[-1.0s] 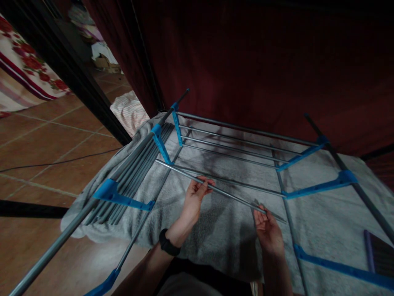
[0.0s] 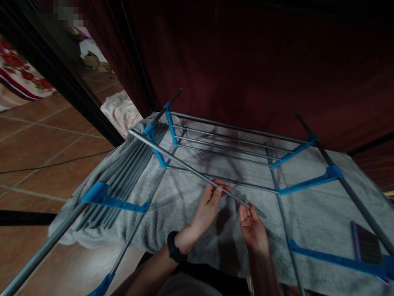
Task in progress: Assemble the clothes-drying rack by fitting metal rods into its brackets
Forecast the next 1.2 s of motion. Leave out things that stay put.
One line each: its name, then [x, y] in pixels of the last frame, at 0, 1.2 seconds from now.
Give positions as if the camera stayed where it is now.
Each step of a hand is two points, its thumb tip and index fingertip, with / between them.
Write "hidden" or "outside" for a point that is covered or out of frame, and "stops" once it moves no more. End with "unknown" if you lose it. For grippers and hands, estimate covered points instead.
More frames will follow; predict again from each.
gray metal rod: [202, 177] [253, 201]
left hand: [225, 185]/[224, 186] [230, 204]/[232, 204]

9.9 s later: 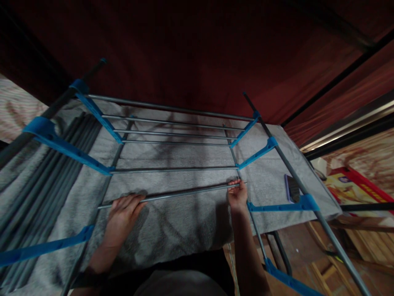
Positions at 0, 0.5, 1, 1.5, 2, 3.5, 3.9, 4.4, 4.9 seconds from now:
gray metal rod: [182, 193] [185, 191] [179, 190] [195, 191] [199, 190] [205, 185] [202, 187] stops
left hand: [142, 203]/[146, 200] [148, 201]/[151, 196] [154, 198]/[161, 194] [174, 198]/[182, 193] [179, 196]/[187, 192] [139, 206]/[129, 195] [132, 198]/[126, 190] [138, 192]/[135, 194] [154, 192]/[148, 195]
right hand: [241, 177]/[240, 182] [232, 176]/[232, 181] [224, 185]/[225, 182] [219, 188]/[219, 186] [213, 190]/[213, 188] [217, 187]/[217, 186] [218, 187]/[218, 186] [218, 187]/[218, 186] [220, 185]/[221, 187]

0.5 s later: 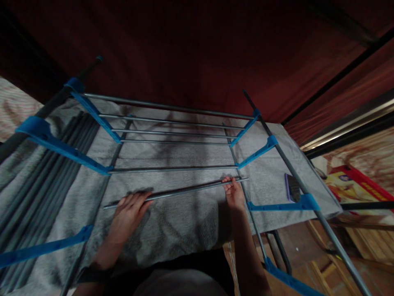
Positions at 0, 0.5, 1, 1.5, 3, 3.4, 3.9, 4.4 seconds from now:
gray metal rod: [184, 191] [178, 190] [195, 190] [199, 190] [205, 185] [202, 187] stops
left hand: [147, 201]/[151, 196] [153, 198]/[160, 194] [173, 197]/[182, 193] [179, 196]/[186, 191] [138, 206]/[128, 195] [131, 197]/[124, 190] [137, 192]/[133, 194] [153, 192]/[147, 195]
right hand: [232, 176]/[232, 180] [224, 184]/[225, 181] [218, 188]/[219, 186] [212, 189]/[212, 188] [217, 187]/[217, 185] [217, 187]/[217, 185] [218, 186]/[218, 186] [220, 184]/[221, 186]

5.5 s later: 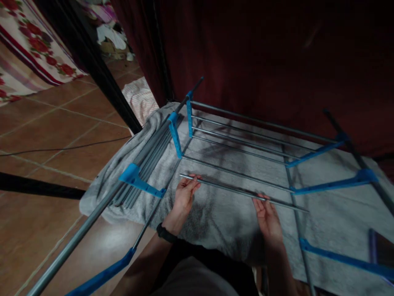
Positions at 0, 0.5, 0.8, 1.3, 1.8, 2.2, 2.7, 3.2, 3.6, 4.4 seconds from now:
gray metal rod: [238, 191] [230, 188] [229, 189] [226, 188] stops
left hand: [198, 177]/[193, 178] [192, 177]/[187, 179] [189, 177]/[185, 178] [190, 179]/[186, 180] [191, 177]/[184, 183] [189, 179]/[188, 179] [188, 180]/[188, 179] [194, 181]/[193, 180] [202, 180]/[199, 181] [202, 182]/[199, 182]
right hand: [265, 199]/[265, 199] [273, 197]/[277, 201] [284, 199]/[287, 203] [281, 198]/[284, 209] [283, 199]/[284, 206] [282, 200]/[285, 206] [286, 202]/[286, 206] [283, 201]/[285, 208] [277, 201]/[285, 209] [271, 199]/[277, 207]

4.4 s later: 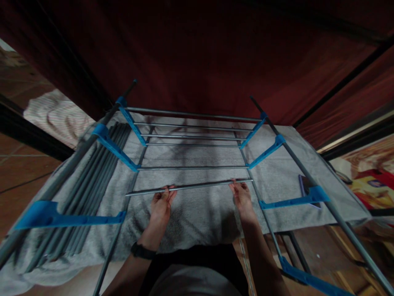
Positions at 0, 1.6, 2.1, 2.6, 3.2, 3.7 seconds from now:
gray metal rod: [193, 186] [196, 186] [198, 187] [202, 186] [201, 188] [194, 185]
left hand: [169, 189]/[164, 190] [168, 186]/[164, 191] [154, 185]/[152, 187] [148, 182]/[141, 187] [146, 184]/[141, 187] [156, 188]/[150, 186]
right hand: [233, 181]/[240, 185] [230, 185]/[233, 186] [239, 187]/[239, 187] [244, 186]/[245, 185] [244, 186]/[243, 186] [239, 185]/[241, 185]

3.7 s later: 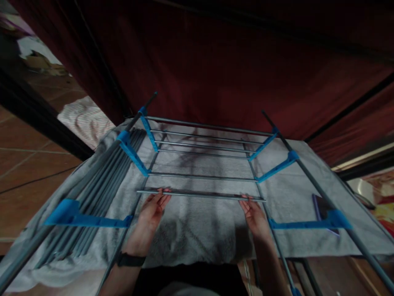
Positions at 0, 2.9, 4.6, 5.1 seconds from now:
left hand: [164, 194]/[158, 191] [182, 195]/[175, 199] stops

